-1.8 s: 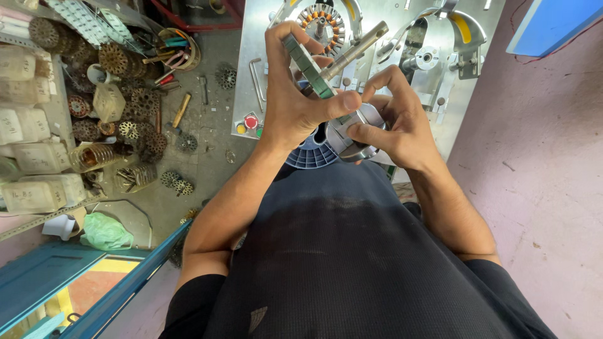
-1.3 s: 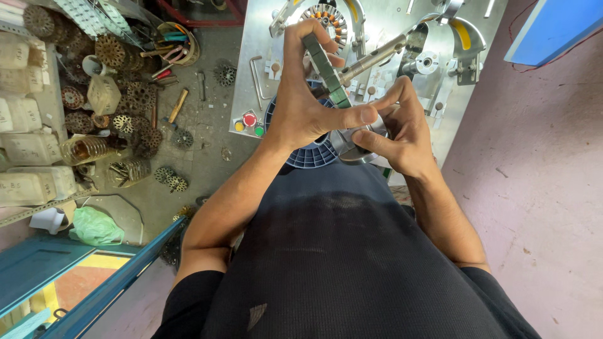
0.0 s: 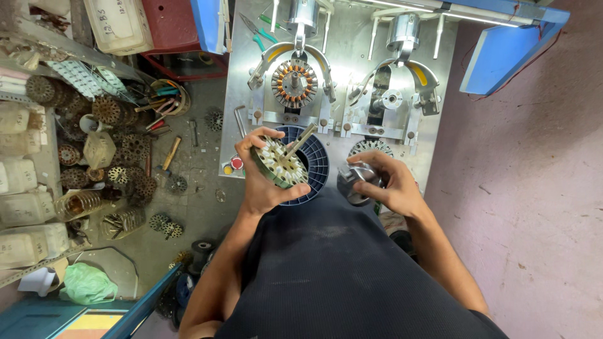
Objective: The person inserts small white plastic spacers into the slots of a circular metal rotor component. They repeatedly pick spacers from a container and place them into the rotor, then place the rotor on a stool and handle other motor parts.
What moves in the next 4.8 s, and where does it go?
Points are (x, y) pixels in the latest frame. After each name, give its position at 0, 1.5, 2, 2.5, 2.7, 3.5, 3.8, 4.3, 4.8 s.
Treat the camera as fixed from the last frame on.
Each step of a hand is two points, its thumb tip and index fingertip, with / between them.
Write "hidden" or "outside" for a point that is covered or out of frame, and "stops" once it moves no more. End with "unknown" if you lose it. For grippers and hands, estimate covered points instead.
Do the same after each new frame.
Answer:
yellowish slotted rotor with green rim and shaft: (280, 162) (389, 88) (397, 93) stops
grey slotted rotor with shaft: (370, 153) (370, 153) (370, 153) (370, 153) (378, 159) (372, 178) (328, 172) (295, 170) (275, 169)
round steel measuring gauge: (358, 182) (394, 114) (400, 125) (421, 146) (425, 176) (437, 212) (392, 206) (342, 199) (331, 189)
left hand: (307, 187)/(264, 143) (361, 163)/(348, 122) (389, 212)/(389, 183) (382, 158)/(375, 140) (386, 157)/(380, 148) (387, 186)/(373, 176) (342, 181)/(327, 171) (305, 186)/(294, 171) (293, 170)/(280, 160)
right hand: (355, 189)/(352, 161) (397, 94)/(399, 90) (404, 107)/(406, 102) (424, 135)/(433, 122) (426, 174)/(432, 156) (425, 208)/(461, 207) (382, 206)/(414, 209) (335, 198)/(358, 203) (324, 191)/(348, 186)

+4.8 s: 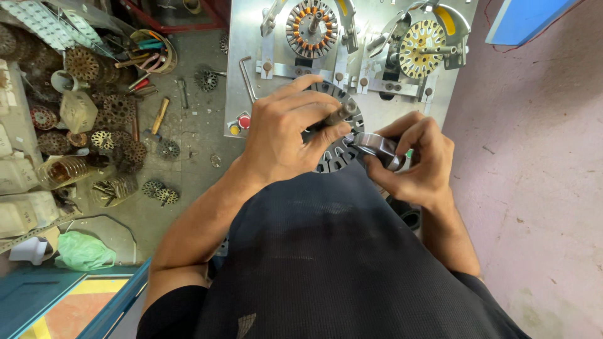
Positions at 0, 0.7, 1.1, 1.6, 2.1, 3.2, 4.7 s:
yellowish slotted rotor with green rim and shaft: (421, 49) (421, 49) (421, 49) (421, 49) (421, 49) (421, 49) (366, 132)
grey slotted rotor with shaft: (325, 128) (337, 117) (336, 108) (329, 113) (346, 112) (417, 117) (417, 117)
round steel measuring gauge: (381, 150) (364, 138) (361, 131) (357, 132) (424, 152) (495, 191) (430, 160)
left hand: (353, 127)/(334, 117) (353, 89)/(328, 89) (351, 82)/(330, 84) (347, 85)/(327, 91) (364, 88)/(344, 85) (444, 95)/(440, 78) (402, 120)/(385, 107)
right hand: (370, 153)/(404, 145) (365, 133)/(393, 112) (363, 125)/(390, 112) (358, 128)/(384, 117) (424, 151)/(454, 142) (500, 187)/(527, 188) (422, 165)/(458, 155)

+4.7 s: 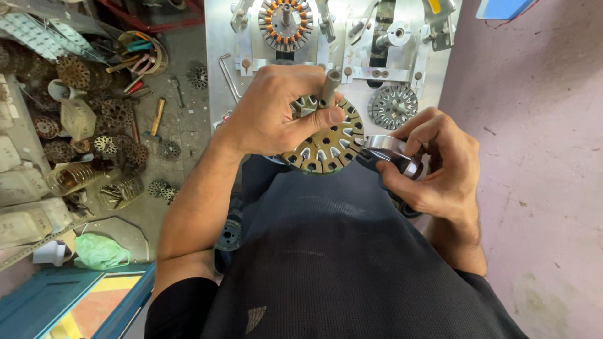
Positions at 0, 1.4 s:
yellowish slotted rotor with green rim and shaft: (320, 132) (288, 117)
round steel measuring gauge: (390, 155) (328, 133)
left hand: (346, 119)/(334, 105) (311, 82)/(296, 96)
right hand: (384, 161)/(416, 149) (329, 130)/(348, 111)

